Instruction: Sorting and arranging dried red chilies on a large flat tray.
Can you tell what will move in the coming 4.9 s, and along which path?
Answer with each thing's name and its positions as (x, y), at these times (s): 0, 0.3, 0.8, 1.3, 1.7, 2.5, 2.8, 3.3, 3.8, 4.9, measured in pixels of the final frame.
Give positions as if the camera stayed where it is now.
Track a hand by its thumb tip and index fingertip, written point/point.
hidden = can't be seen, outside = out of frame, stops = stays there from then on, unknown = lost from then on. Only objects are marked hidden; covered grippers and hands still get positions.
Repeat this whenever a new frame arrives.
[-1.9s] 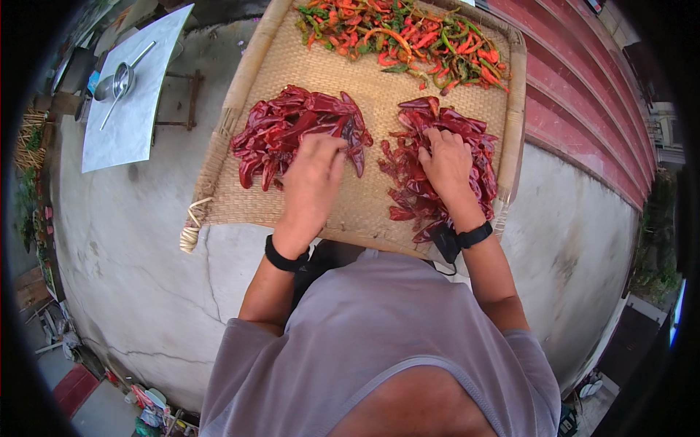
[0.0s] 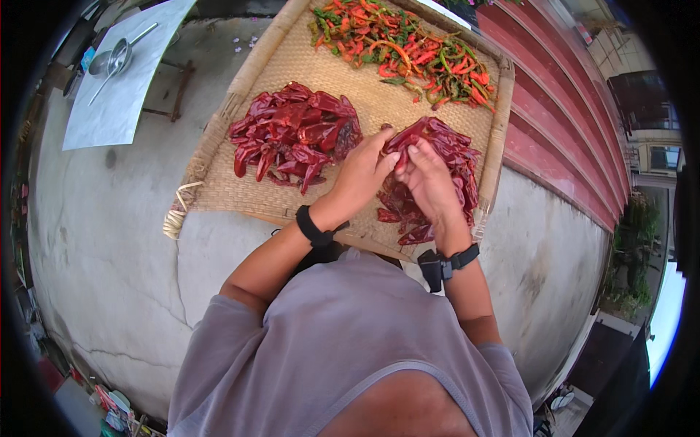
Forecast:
long dark red dried chili: (406, 137) (394, 150) (293, 93) (299, 93) hidden hidden hidden hidden hidden hidden
short orange-red dried chili: hidden hidden hidden (409, 129) (409, 166) (399, 139) stops
broad dark red dried chili: hidden hidden hidden hidden hidden hidden hidden hidden (368, 120) (342, 106)
left hand: (392, 157)/(392, 134) (380, 165)/(379, 158) (282, 105)/(277, 94) (284, 95)/(276, 83) (395, 177)/(391, 155) (372, 175)/(371, 161) (364, 161)/(360, 153) (380, 182)/(382, 167) (351, 138)/(353, 125) (326, 119)/(316, 92)
right hand: (415, 145)/(405, 137) (403, 166)/(397, 160) (405, 141)/(400, 123) (412, 142)/(411, 129) (398, 172)/(391, 161) (450, 213)/(448, 201) (445, 208)/(445, 198) (422, 186)/(419, 176) (425, 178)/(427, 162) (442, 162)/(446, 146)

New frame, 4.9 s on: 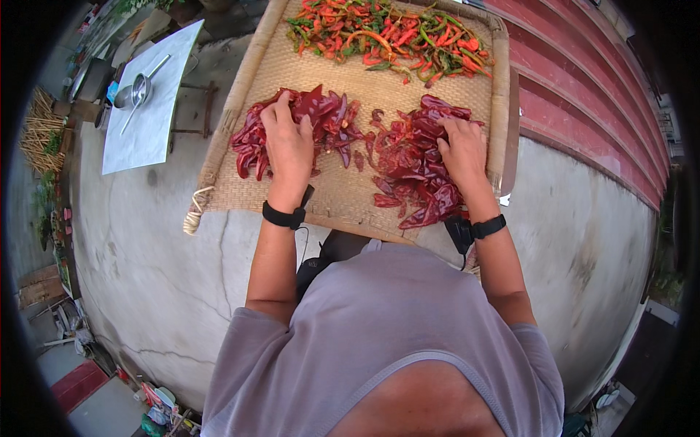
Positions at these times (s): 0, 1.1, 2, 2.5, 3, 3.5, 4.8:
left hand: (305, 118)/(290, 96) (331, 153)/(333, 139) (386, 183)/(389, 166) (302, 147)/(293, 126) (381, 202)/(386, 178) (361, 185)/(357, 176) (418, 210)/(409, 170)
right hand: (442, 139)/(442, 122) (393, 140)/(383, 131) (416, 181)/(413, 171) (388, 155)/(378, 149) (397, 165)/(388, 146) (413, 180)/(406, 168) (417, 185)/(427, 160)

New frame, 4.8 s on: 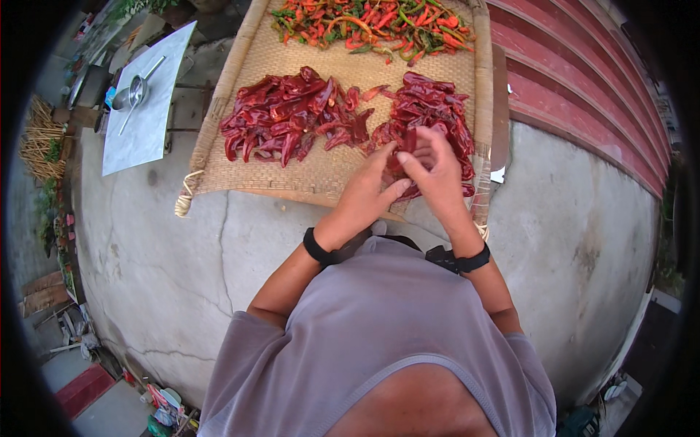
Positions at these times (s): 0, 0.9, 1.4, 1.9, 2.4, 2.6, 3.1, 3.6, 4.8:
wide glossy red dried chili: hidden (433, 137) (342, 127) (304, 119) stops
tapered glossy red dried chili: hidden hidden hidden (441, 132) (337, 119) (291, 115) (281, 124) stops
left hand: (404, 182)/(393, 143) (335, 154)/(329, 131) (341, 146)/(336, 134) (362, 151)/(363, 134) (344, 138)/(332, 124) (305, 131)/(285, 116) (366, 142)/(361, 123) (302, 118)/(295, 101) (381, 157)/(383, 138)
right hand: (400, 155)/(410, 131) (449, 172)/(443, 150) (448, 153)/(443, 129) (446, 145)/(449, 123) (432, 136)/(427, 116) (430, 130)/(417, 113) (394, 143)/(395, 129) (431, 140)/(422, 131) (439, 165)/(431, 143)

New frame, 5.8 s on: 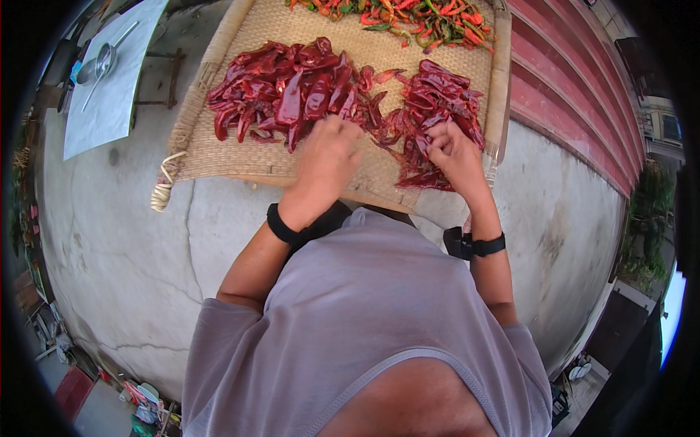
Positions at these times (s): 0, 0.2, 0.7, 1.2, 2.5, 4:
slender red dried chili: (419, 180) (419, 180) (444, 183) (439, 181) (428, 167) hidden
left hand: (357, 153)/(358, 134) (389, 177)/(397, 161) (414, 180)/(418, 174) (346, 139)/(346, 118) (418, 175)/(420, 152) (327, 123)/(326, 96)
right hand: (431, 148)/(432, 135) (439, 116)/(439, 103) (459, 190)/(461, 180) (456, 189)/(452, 176) (445, 171)/(448, 160) (440, 78)/(444, 62)

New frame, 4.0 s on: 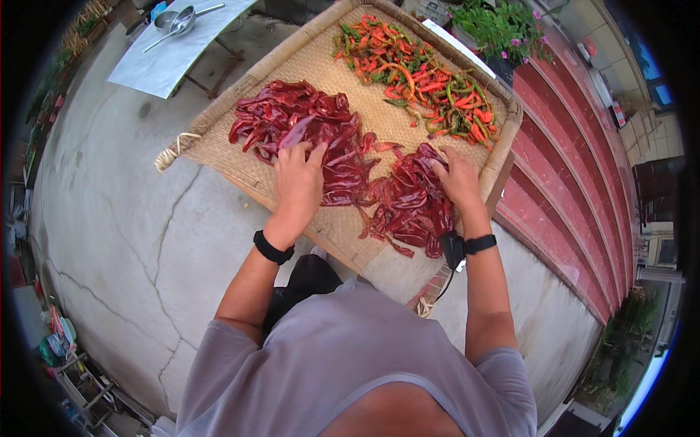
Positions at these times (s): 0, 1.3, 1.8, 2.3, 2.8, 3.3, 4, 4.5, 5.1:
small pale orange dried chili: (385, 146) (385, 146) (385, 146) (385, 146) (394, 134) (393, 143) stops
left hand: (318, 165)/(325, 141) (347, 177)/(343, 167) (381, 206)/(385, 182) (316, 149)/(305, 120) (303, 160)/(296, 134) (363, 209)/(367, 198) (337, 169)/(335, 142) (313, 169)/(310, 140) (361, 244)/(370, 233)
right hand: (434, 163)/(444, 150) (420, 210)/(419, 196) (420, 200)/(422, 188) (397, 166)/(392, 151) (401, 154)/(399, 143) (395, 197)/(394, 184) (435, 191)/(434, 181) (422, 189)/(415, 183) (402, 175)/(404, 160)

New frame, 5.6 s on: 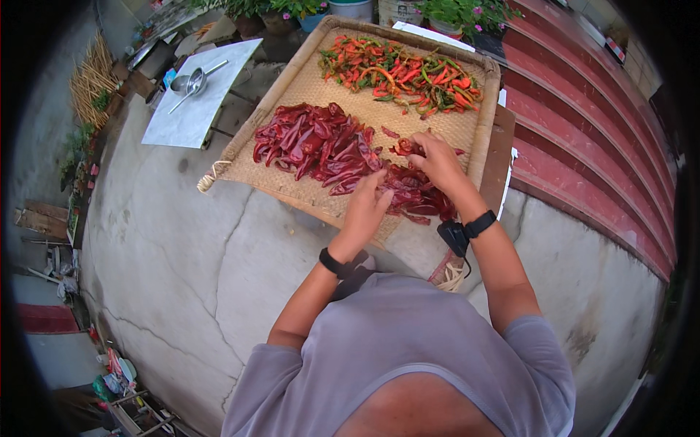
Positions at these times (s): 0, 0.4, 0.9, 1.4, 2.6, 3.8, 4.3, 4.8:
wrinkled crimson dried chili: hidden hidden hidden hidden hidden (439, 156) (408, 164) (353, 144)
left hand: (389, 192)/(383, 170) (400, 171)/(399, 168) (352, 143)/(341, 125) (368, 166)/(369, 162) (395, 186)/(407, 173) (362, 146)/(361, 129) (402, 172)/(399, 153) (366, 159)/(358, 138)
right hand: (412, 158)/(414, 143) (415, 177)/(414, 163) (426, 161)/(427, 156) (419, 175)/(420, 169) (421, 132)/(424, 123) (450, 160)/(450, 153) (424, 177)/(422, 170) (428, 170)/(431, 166)

